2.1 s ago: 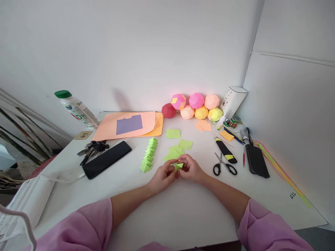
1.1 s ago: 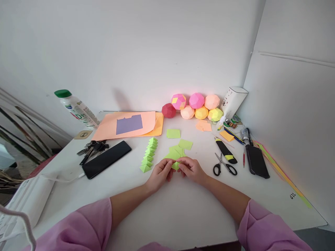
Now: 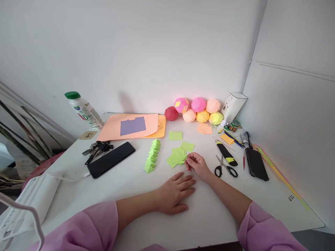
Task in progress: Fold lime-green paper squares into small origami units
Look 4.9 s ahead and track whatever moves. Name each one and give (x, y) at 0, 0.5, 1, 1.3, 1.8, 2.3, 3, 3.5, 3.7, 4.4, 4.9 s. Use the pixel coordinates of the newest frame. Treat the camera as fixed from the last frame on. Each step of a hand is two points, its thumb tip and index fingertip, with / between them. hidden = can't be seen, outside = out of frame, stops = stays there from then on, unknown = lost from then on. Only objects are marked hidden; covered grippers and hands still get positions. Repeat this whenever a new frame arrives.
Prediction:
folded lime-green origami unit: (184, 160) (171, 170) (148, 170) (147, 173) stops
left hand: (188, 209)/(197, 193) (188, 221)/(198, 187) (188, 218)/(198, 185) (188, 217)/(198, 186) (187, 218)/(199, 186) (188, 219)/(198, 189) (183, 177)/(184, 186) (186, 184)/(183, 190) (186, 184)/(184, 191) (171, 156)/(175, 162) (173, 157)/(180, 159)
right hand: (187, 158)/(188, 159) (174, 169)/(174, 171) (153, 171)/(152, 174) (153, 171)/(152, 169) (154, 170)/(152, 167) (170, 166)/(172, 155) (177, 163)/(173, 156) (178, 163)/(176, 155) (183, 161)/(177, 153) (177, 167)/(173, 170) (177, 161)/(176, 161)

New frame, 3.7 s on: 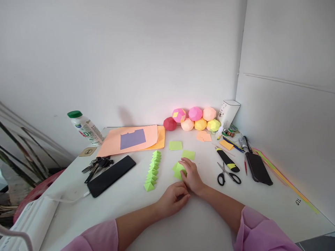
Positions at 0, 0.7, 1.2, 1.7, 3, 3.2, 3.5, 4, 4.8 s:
lime-green paper square: hidden (176, 171) (176, 177) stops
loose pile of lime-green paper squares: (179, 169) (181, 165) (177, 167) (176, 163) stops
left hand: (189, 196)/(187, 204) (171, 167)/(176, 173) (174, 168)/(182, 169) (176, 170)/(179, 169) (181, 175)/(179, 179) (182, 176)/(180, 179) (182, 175)/(180, 180) stops
right hand: (184, 171)/(177, 163) (179, 178)/(175, 182) (179, 171)/(177, 172) (178, 176)/(176, 176) (182, 174)/(183, 173) (181, 175)/(183, 176) stops

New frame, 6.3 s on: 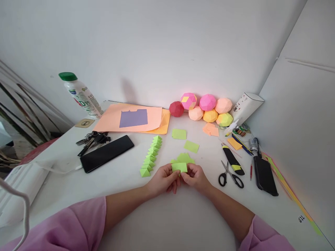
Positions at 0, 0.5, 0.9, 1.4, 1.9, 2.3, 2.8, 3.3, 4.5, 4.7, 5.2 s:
lime-green paper square: (180, 167) (180, 167) (180, 167) (181, 166) (182, 167) (183, 162) (182, 163) (181, 168) (174, 173) stops
left hand: (183, 170)/(179, 175) (183, 170)/(179, 175) (184, 171)/(180, 177) (183, 170)/(178, 176) (170, 170)/(166, 175) (116, 155)/(117, 143) (118, 153)/(116, 139) (179, 178)/(177, 180) (170, 169)/(173, 174) (170, 171)/(174, 174) (170, 172)/(174, 174)
right hand: (181, 174)/(182, 174) (186, 172)/(189, 173) (181, 171)/(186, 174) (184, 168)/(188, 173) (185, 166)/(190, 171) (184, 166)/(191, 171) (184, 166)/(191, 171) (182, 170)/(190, 175) (181, 178)/(173, 170) (181, 178)/(174, 171) (183, 178)/(176, 169)

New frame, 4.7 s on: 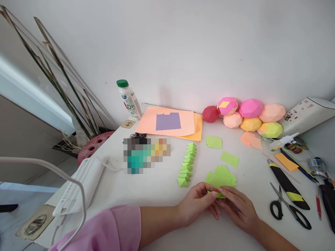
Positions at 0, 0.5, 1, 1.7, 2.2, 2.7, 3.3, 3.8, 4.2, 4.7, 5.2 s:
lime-green paper square: (219, 194) (217, 193) (216, 194) (218, 197) (220, 205) (217, 195) (220, 203) (220, 202) (219, 200) stops
left hand: (217, 192)/(216, 194) (217, 193)/(217, 194) (217, 196)/(218, 193) (220, 202)/(218, 191) (219, 197)/(220, 196) (216, 191)/(215, 193) (219, 197)/(220, 202) (220, 199)/(219, 206) (227, 215)/(222, 208) (224, 210)/(219, 208) (224, 209)/(219, 208)
right hand: (225, 200)/(219, 191) (227, 200)/(220, 189) (227, 202)/(221, 189) (227, 202)/(221, 188) (226, 210)/(221, 191) (226, 203)/(223, 183) (227, 217)/(223, 201) (226, 219)/(223, 210) (225, 205)/(225, 211) (224, 207)/(227, 209) (226, 206)/(228, 208)

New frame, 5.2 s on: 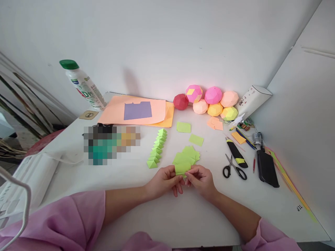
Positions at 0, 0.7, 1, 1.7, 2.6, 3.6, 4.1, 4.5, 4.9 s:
lime-green paper square: (182, 169) (182, 169) (182, 169) (183, 176) (183, 175) (185, 172) (183, 177) stops
right hand: (187, 174)/(189, 176) (185, 175)/(186, 171) (186, 175)/(191, 181) (184, 182)/(186, 184) (184, 183)/(186, 182) (189, 175)/(187, 174) (188, 173)/(188, 175) (187, 177)/(192, 181) (188, 176)/(193, 181)

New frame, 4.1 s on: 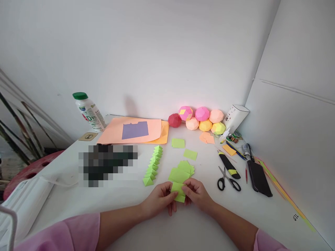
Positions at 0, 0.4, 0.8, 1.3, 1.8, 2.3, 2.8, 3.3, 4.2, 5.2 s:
left hand: (180, 191)/(178, 195) (176, 184)/(171, 191) (176, 187)/(171, 191) (176, 184)/(176, 186) (177, 188)/(180, 182) (176, 185)/(176, 183) (174, 180)/(176, 186) (177, 187)/(177, 180) (176, 183)/(179, 192) (179, 190)/(179, 193)
right hand: (183, 187)/(183, 190) (182, 191)/(187, 195) (182, 189)/(188, 195) (182, 192)/(185, 203) (185, 190)/(181, 183) (183, 191)/(176, 184) (179, 203)/(175, 193) (183, 193)/(175, 182) (180, 194)/(179, 196) (181, 190)/(181, 191)

